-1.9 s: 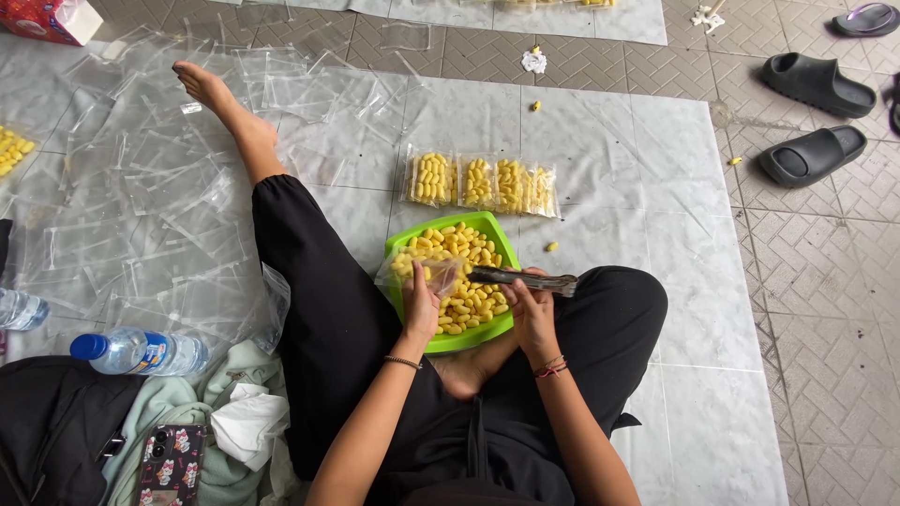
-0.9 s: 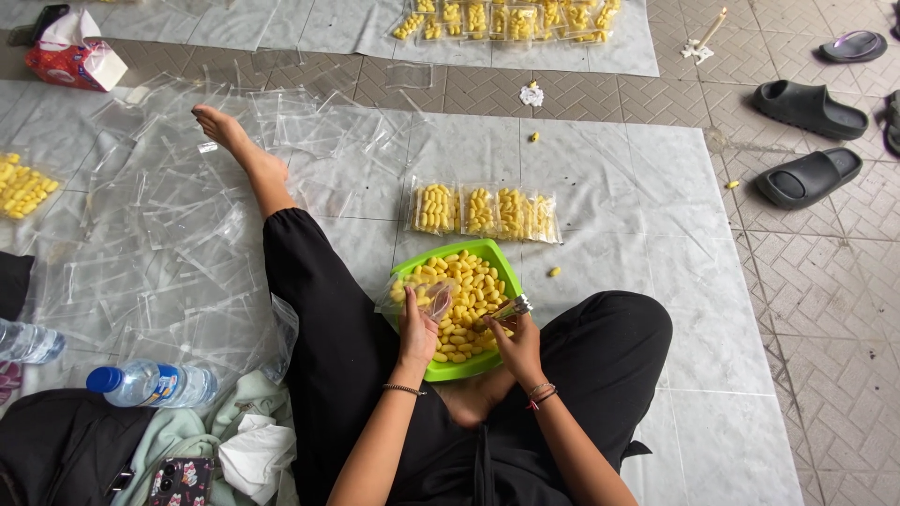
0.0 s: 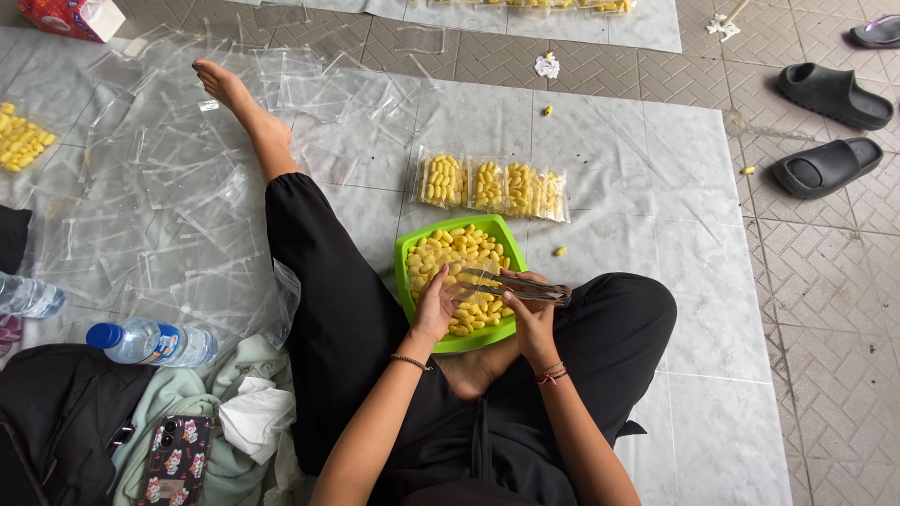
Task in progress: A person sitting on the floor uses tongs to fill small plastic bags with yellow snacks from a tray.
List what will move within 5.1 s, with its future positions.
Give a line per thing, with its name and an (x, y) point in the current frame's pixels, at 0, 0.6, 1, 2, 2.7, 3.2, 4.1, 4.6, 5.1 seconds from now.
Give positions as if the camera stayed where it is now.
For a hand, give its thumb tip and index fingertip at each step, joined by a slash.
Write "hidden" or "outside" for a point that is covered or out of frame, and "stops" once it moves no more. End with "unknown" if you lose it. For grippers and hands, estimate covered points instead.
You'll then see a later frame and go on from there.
metal tongs: (515, 287) (517, 287) (522, 284) (518, 291) (526, 272) (508, 225) (488, 235) (531, 267) (529, 270)
clear plastic bag of yellow snacks: (457, 277) (458, 272) (450, 264) (443, 269) (423, 254) (422, 260) (416, 262) (431, 265) (436, 267)
left hand: (447, 265)/(453, 268) (454, 268)/(456, 267) (450, 270)/(451, 268) (438, 270)/(438, 270) (412, 252)/(413, 250) (411, 254)/(414, 253) (409, 256)/(412, 256) (422, 257)/(425, 259) (429, 263)/(429, 264)
right hand: (503, 292)/(521, 276) (505, 289)/(520, 279) (511, 287)/(524, 280) (496, 294)/(511, 283) (509, 270)/(520, 263) (487, 233)/(504, 217) (470, 243)/(480, 228) (526, 268)/(534, 260) (518, 271)/(530, 261)

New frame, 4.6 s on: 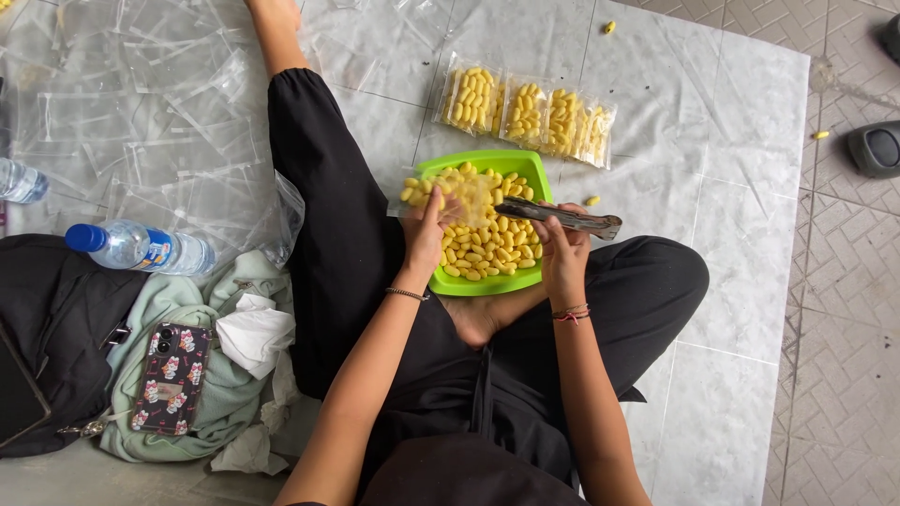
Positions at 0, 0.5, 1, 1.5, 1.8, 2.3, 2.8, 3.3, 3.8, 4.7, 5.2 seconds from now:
metal tongs: (558, 216) (555, 220) (543, 221) (532, 223) (579, 214) (527, 214) (553, 217) (555, 212) (563, 213) (538, 222) (572, 215)
clear plastic bag of yellow snacks: (444, 195) (450, 198) (461, 197) (467, 197) (446, 186) (441, 188) (438, 186) (439, 186) (442, 188) (467, 196) (441, 187)
left hand: (436, 186)/(438, 188) (443, 193)/(442, 193) (459, 198)/(457, 197) (469, 204)/(465, 205) (442, 184)/(443, 188) (436, 188)/(435, 190) (435, 187)/(436, 191) (436, 186)/(438, 188) (439, 185)/(440, 188) (468, 200)/(467, 204) (433, 185)/(437, 188)
right hand: (553, 216)/(563, 208) (543, 220)/(559, 209) (528, 226)/(547, 212) (512, 225)/(530, 216) (563, 209)/(583, 204) (500, 215)/(522, 201) (521, 211)/(542, 199) (530, 208)/(552, 198) (559, 212)/(571, 200) (522, 231)/(544, 210) (554, 211)/(578, 203)

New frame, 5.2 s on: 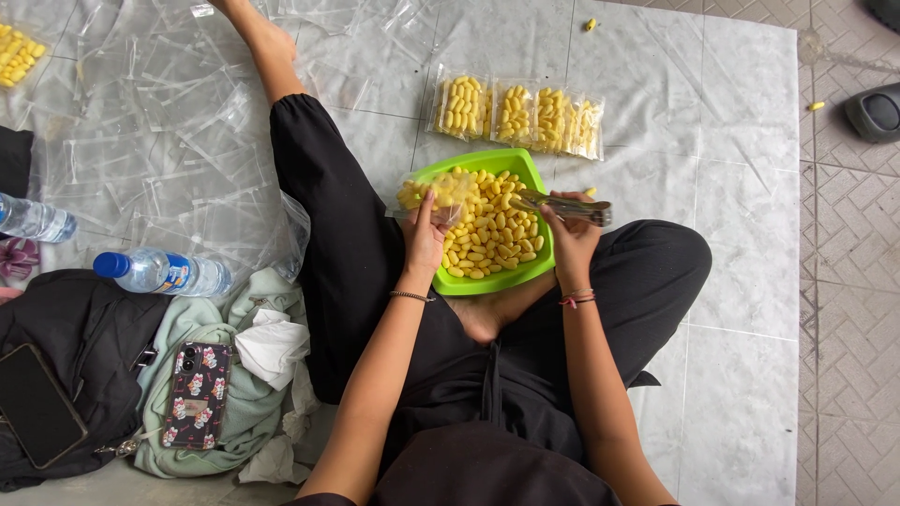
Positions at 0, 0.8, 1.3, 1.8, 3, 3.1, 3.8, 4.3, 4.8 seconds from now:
metal tongs: (562, 207) (544, 213) (542, 214) (540, 216) (533, 217) (540, 214) (540, 216) (530, 219) (567, 208)
left hand: (428, 191)/(433, 195) (449, 197)/(452, 206) (441, 196)/(449, 208) (445, 200)/(446, 205) (455, 200)/(458, 208) (450, 200)/(452, 207) (452, 203)/(454, 210) (450, 202)/(454, 208) (437, 194)/(443, 202)
right hand: (544, 205)/(567, 195) (536, 214)/(548, 202) (533, 217)/(545, 203) (529, 220)/(542, 205) (515, 226)/(534, 209) (525, 221)/(542, 204) (517, 223)/(535, 211) (509, 228)/(525, 212) (562, 207)/(573, 199)

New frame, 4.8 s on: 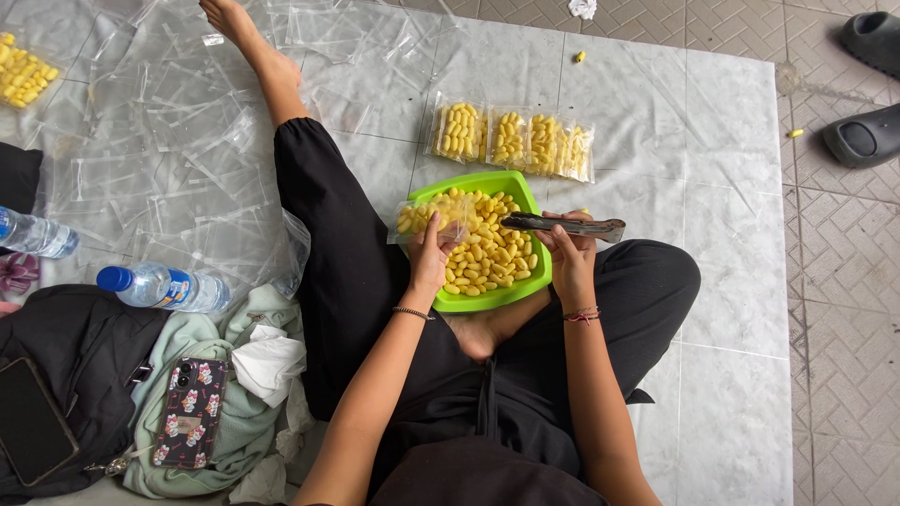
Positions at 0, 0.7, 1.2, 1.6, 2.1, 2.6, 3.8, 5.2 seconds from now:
metal tongs: (562, 225) (553, 227) (536, 234) (543, 232) (546, 232) (552, 227) (547, 225) (544, 228)
clear plastic bag of yellow snacks: (435, 219) (442, 216) (445, 219) (455, 218) (457, 219) (453, 215) stops
left hand: (437, 212)/(443, 220) (446, 217)/(444, 220) (448, 220)/(448, 223) (458, 220)/(461, 227) stops
right hand: (558, 223)/(568, 217) (546, 227)/(559, 216) (515, 239)/(527, 226) (537, 232)/(547, 223) (534, 237)/(550, 218) (545, 229)/(556, 220) (543, 225)/(553, 217) (533, 229)/(546, 220)

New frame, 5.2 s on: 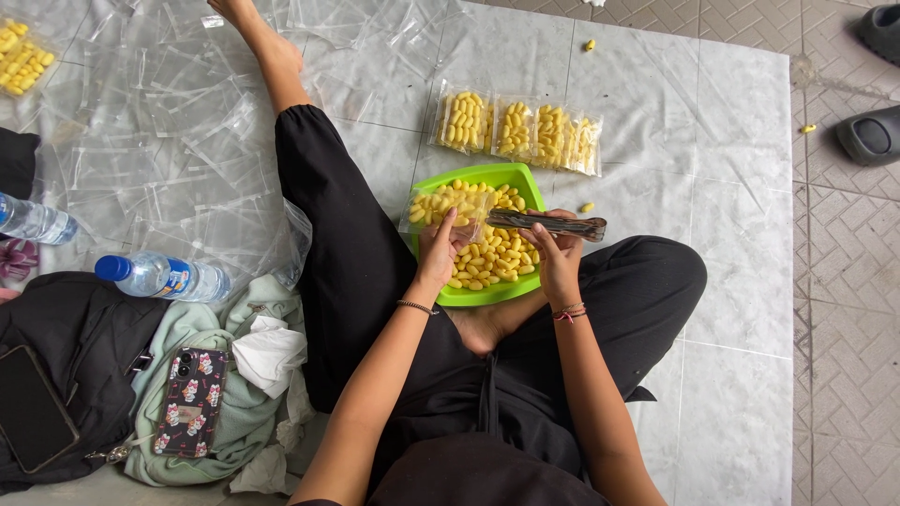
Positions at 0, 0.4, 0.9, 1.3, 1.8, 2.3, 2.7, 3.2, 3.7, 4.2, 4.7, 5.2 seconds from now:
metal tongs: (547, 222) (542, 227) (551, 225) (561, 224) (572, 219) (538, 227) (539, 228) (543, 220) (525, 237) (520, 229) stops
clear plastic bag of yellow snacks: (449, 209) (446, 211) (444, 208) (445, 209) (445, 209) (462, 213) (459, 210) (445, 207) (447, 206) (477, 213) (505, 224) (482, 267)
left hand: (454, 210)/(456, 216) (448, 208)/(451, 213) (447, 206)/(451, 214) (447, 208)/(451, 217) (448, 207)/(449, 213) (467, 213)/(471, 224) (466, 216)/(466, 224) (455, 210)/(448, 206) (453, 212)/(449, 208) (479, 226)/(480, 228) (464, 222)/(464, 191) (493, 244)/(493, 231)
right hand: (536, 223)/(549, 214) (519, 228)/(535, 215) (528, 226)/(545, 216) (539, 224)/(556, 214) (565, 214)/(577, 209) (526, 230)/(539, 217) (531, 230)/(541, 220) (517, 228)/(562, 195) (546, 224)/(566, 221) (503, 230)/(505, 228) (536, 227)/(539, 225) (497, 236)/(499, 243)

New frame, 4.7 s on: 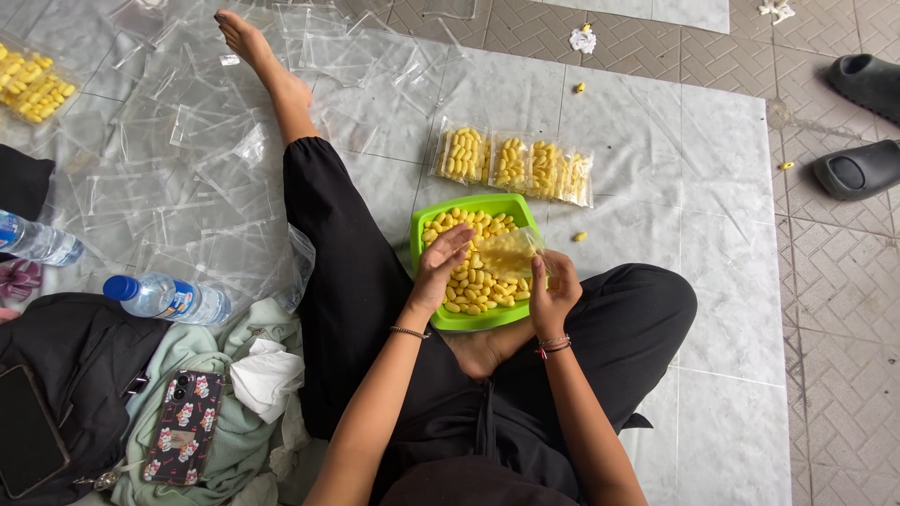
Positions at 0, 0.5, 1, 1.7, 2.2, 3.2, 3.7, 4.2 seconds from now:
clear plastic bag of yellow snacks: (506, 253) (483, 294) (485, 292) (482, 291) (469, 234) (488, 151) (480, 150) (480, 150)
left hand: (467, 250)/(466, 222) (494, 273)/(494, 260) (488, 258)/(486, 257) (485, 251)/(484, 256) (442, 193)/(449, 201) (417, 220)/(425, 216) (328, 230)/(246, 215) (342, 229)/(342, 221)
right hand: (535, 257)/(538, 255) (498, 265)/(499, 272) (494, 258)/(495, 263) (503, 255)/(503, 268) (490, 232)/(485, 236) (499, 158)/(509, 153) (525, 172)/(524, 167) (538, 249)/(537, 246)

